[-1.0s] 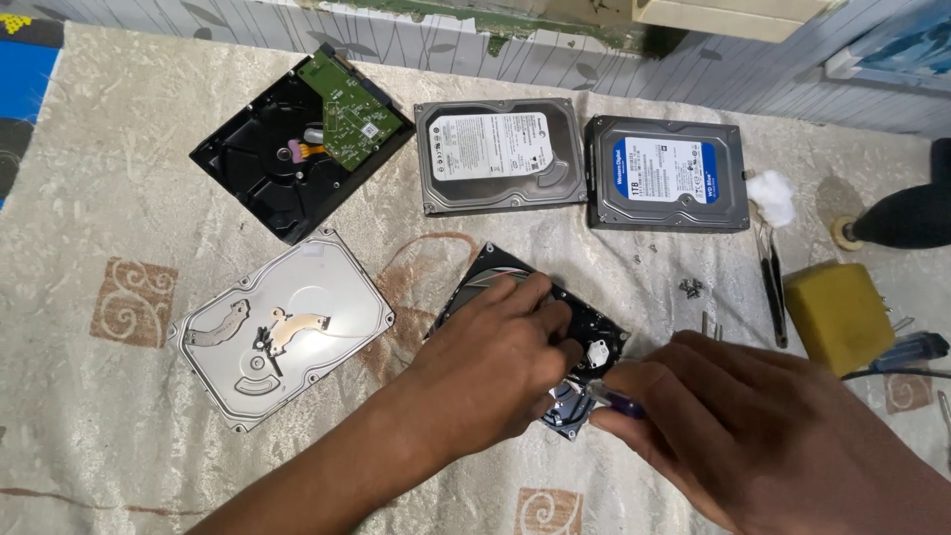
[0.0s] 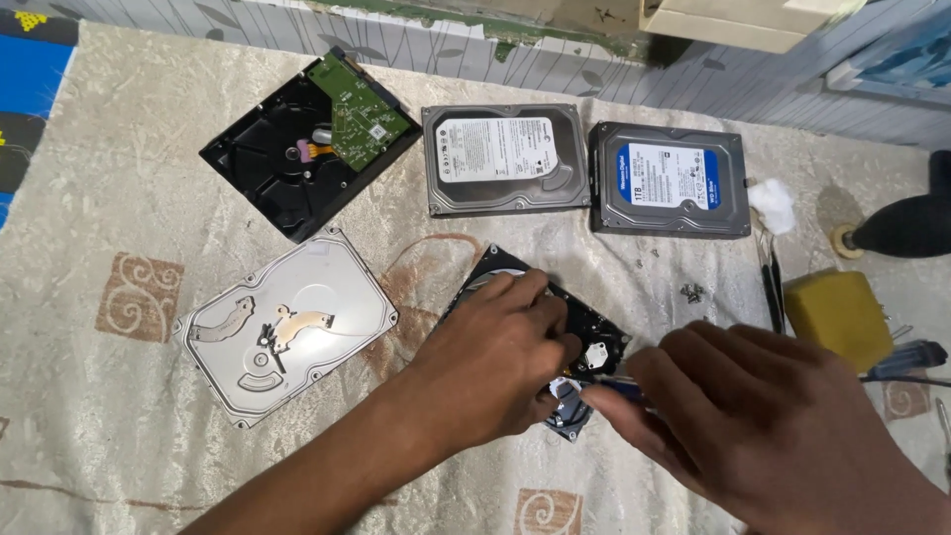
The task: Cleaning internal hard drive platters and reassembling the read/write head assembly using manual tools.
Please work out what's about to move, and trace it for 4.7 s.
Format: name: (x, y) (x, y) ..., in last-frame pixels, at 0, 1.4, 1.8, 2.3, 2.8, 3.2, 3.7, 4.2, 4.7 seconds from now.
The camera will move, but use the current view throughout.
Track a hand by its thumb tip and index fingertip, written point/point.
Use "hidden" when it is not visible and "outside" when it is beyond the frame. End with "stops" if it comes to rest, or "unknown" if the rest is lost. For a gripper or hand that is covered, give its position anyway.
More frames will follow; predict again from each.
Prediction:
right hand: (591, 404)/(659, 398) (568, 413)/(690, 428) (613, 532)/(593, 400) (586, 457)/(616, 334) (628, 432)/(628, 384) (571, 438)/(690, 430) outside/(599, 393) (604, 449)/(579, 354) (581, 417)/(644, 406)

